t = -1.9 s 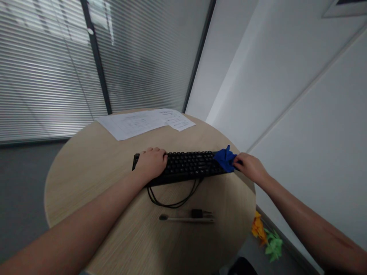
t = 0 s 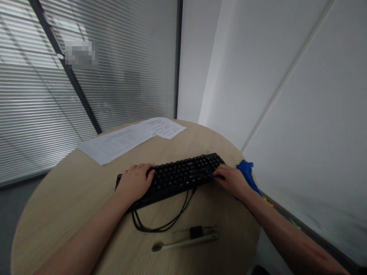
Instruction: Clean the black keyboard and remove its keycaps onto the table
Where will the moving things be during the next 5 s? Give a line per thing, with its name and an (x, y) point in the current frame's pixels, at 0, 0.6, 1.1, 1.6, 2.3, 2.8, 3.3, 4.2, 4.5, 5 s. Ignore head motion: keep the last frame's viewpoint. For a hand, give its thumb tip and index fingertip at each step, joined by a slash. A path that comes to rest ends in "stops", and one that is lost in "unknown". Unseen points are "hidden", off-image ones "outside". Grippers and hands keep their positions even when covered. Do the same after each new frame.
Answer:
blue cleaning cloth: (247, 172) (246, 167) (245, 173) (241, 180) (237, 178) (233, 170) (242, 179) (240, 175) (243, 178) (222, 176)
left hand: (153, 170)/(154, 168) (153, 170)/(153, 168) (151, 172)/(152, 170) (150, 175)/(151, 172) (150, 170)/(151, 168) (170, 191)/(169, 169) stops
right hand: (218, 177)/(215, 178) (225, 171)/(223, 172) (221, 176)/(225, 175) (224, 174)/(225, 172) (230, 165)/(233, 168) (215, 152)/(216, 153) (219, 158)/(216, 158) (218, 150)/(217, 150) (220, 160)/(220, 160) (198, 152)/(195, 148)

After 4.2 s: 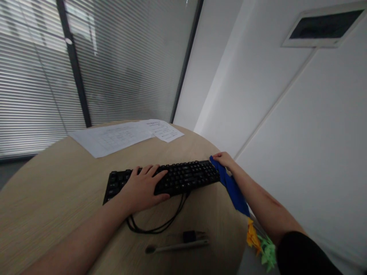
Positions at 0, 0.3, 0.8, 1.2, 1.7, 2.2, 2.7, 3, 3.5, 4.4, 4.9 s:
blue cleaning cloth: (231, 186) (234, 189) (216, 184) (216, 189) (216, 190) (218, 196) (220, 197) (219, 183) (218, 187) (217, 191) (203, 200)
left hand: (168, 194)/(166, 172) (168, 194)/(166, 172) (168, 194)/(165, 171) (166, 197)/(163, 170) (165, 200)/(163, 170) (165, 199)/(163, 170) (166, 198)/(163, 170) (165, 198)/(163, 171) (165, 198)/(162, 171) (151, 171)/(149, 157) (127, 165)/(130, 167)
right hand: (213, 160)/(212, 160) (214, 169)/(214, 169) (195, 159)/(193, 154) (194, 172)/(192, 161) (193, 169)/(188, 170) (200, 181)/(195, 182) (200, 181)/(195, 181) (211, 161)/(207, 162) (202, 166)/(197, 166) (213, 177)/(206, 175) (183, 184)/(174, 186)

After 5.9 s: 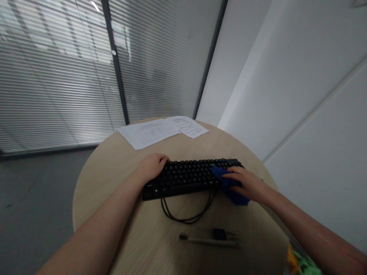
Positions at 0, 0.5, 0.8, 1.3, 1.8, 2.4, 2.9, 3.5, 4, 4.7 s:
blue cleaning cloth: (231, 188) (247, 174) (261, 170) (245, 178) (223, 187) (200, 188) (203, 188) (203, 189) (211, 190) (213, 191)
left hand: (166, 158)/(169, 163) (158, 151)/(161, 156) (154, 150)/(156, 155) (167, 155)/(162, 161) (162, 155)/(158, 162) (152, 158)/(152, 165) (154, 175)/(155, 170) (153, 180)/(155, 172) stops
right hand: (233, 185)/(222, 177) (252, 164)/(243, 157) (270, 157)/(259, 149) (238, 162)/(226, 154) (212, 173)/(206, 171) (180, 171)/(166, 165) (166, 173)/(164, 170) (155, 169)/(156, 172) (170, 167)/(171, 170) (174, 163)/(172, 166)

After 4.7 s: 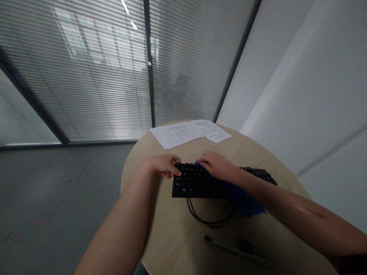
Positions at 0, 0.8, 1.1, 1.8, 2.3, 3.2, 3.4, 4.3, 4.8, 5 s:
blue cleaning cloth: (239, 197) (242, 192) (243, 190) (240, 200) (240, 201) (244, 200) (244, 200) (246, 195) (248, 191) (247, 192)
left hand: (180, 176)/(180, 168) (180, 175)/(180, 169) (188, 163)/(183, 159) (198, 170)/(197, 165) stops
right hand: (199, 163)/(197, 166) (228, 158)/(227, 162) (229, 152)/(226, 154) (209, 169)/(205, 168) (210, 166)/(208, 167) (223, 167)/(220, 169) (228, 166)/(224, 169) (233, 167)/(230, 169) (246, 161)/(244, 165) (232, 161)/(228, 162)

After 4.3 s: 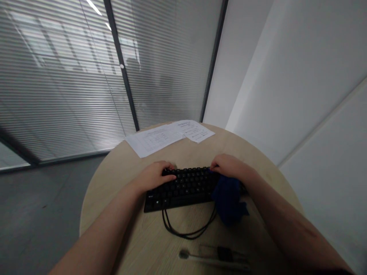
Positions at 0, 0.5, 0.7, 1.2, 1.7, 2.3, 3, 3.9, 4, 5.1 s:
blue cleaning cloth: (228, 198) (230, 193) (228, 195) (229, 195) (230, 194) (231, 193) (235, 193) (250, 187) (250, 184) (244, 194)
left hand: (174, 176)/(174, 172) (174, 176)/(175, 172) (174, 176)/(174, 172) (174, 176)/(174, 172) (174, 176)/(174, 171) (174, 176)/(174, 172) (175, 175)/(173, 171) (175, 170)/(174, 169) (178, 172)/(179, 169) (188, 179)/(187, 169)
right hand: (214, 169)/(212, 172) (226, 161)/(225, 165) (211, 163)/(208, 165) (229, 168)/(225, 169) (228, 167)/(224, 169) (236, 165)/(235, 167) (247, 163)/(246, 166) (244, 174)/(238, 166) (246, 180)/(241, 167) (239, 184)/(229, 182)

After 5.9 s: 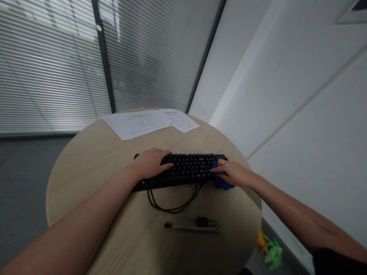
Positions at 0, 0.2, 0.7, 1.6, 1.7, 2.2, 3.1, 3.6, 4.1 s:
blue cleaning cloth: (222, 178) (221, 178) (226, 173) (225, 180) (224, 179) (237, 169) (226, 175) (250, 156) hidden
left hand: (173, 164)/(172, 155) (173, 164)/(171, 155) (173, 164)/(172, 155) (173, 163)/(171, 155) (173, 163)/(171, 154) (172, 162)/(170, 154) (173, 162)/(171, 154) (170, 159)/(169, 152) (156, 144)/(156, 146)
right hand: (219, 175)/(209, 174) (220, 173)/(211, 172) (226, 166)/(216, 163) (228, 174)/(218, 170) (227, 174)/(219, 170) (246, 156)/(240, 152) (233, 171)/(227, 168) (273, 142)/(267, 141) unknown

